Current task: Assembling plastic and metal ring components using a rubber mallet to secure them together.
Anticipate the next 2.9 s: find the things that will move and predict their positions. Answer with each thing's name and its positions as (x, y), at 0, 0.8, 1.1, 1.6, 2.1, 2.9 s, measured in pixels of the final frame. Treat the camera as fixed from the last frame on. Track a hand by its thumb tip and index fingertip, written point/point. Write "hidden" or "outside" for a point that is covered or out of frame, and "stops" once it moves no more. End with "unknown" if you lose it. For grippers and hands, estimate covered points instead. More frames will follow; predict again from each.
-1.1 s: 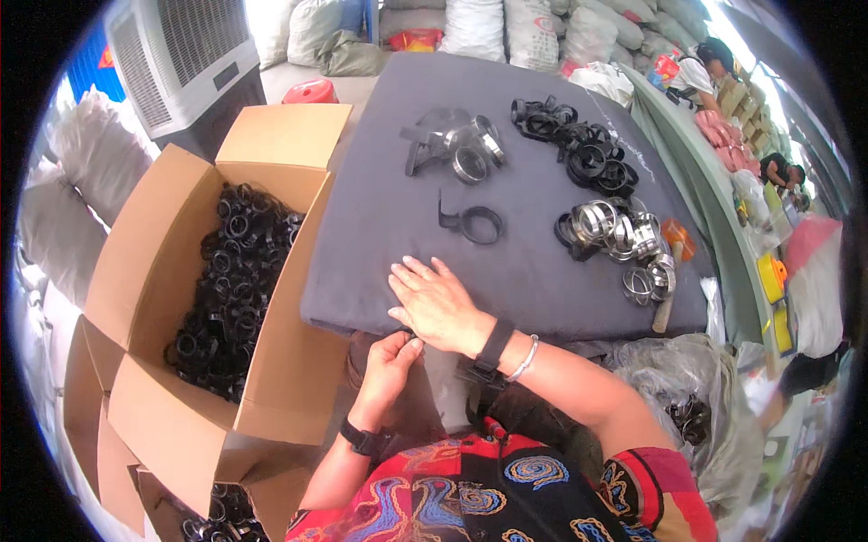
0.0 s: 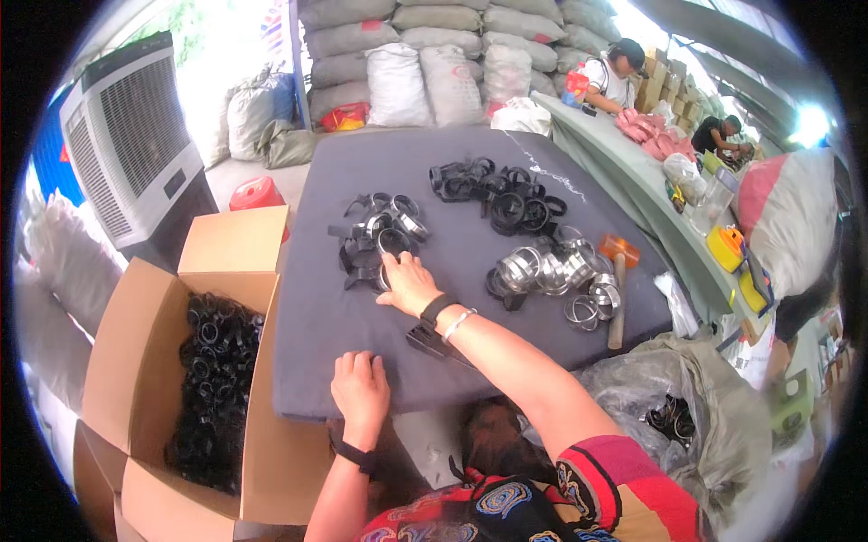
black plastic ring with tab: (433, 339) (510, 215) (529, 214) (528, 217) (420, 381) (391, 387)
left hand: (375, 361)/(369, 361) (371, 368)/(367, 368) (373, 365)/(370, 365) (377, 363)/(367, 355) (409, 411)/(409, 421) (382, 414)/(385, 426)
right hand: (384, 303)/(389, 261) (519, 230)/(511, 209) (534, 251)/(514, 244) (534, 232)/(533, 216) (520, 337)/(525, 325) (505, 367)/(508, 351)

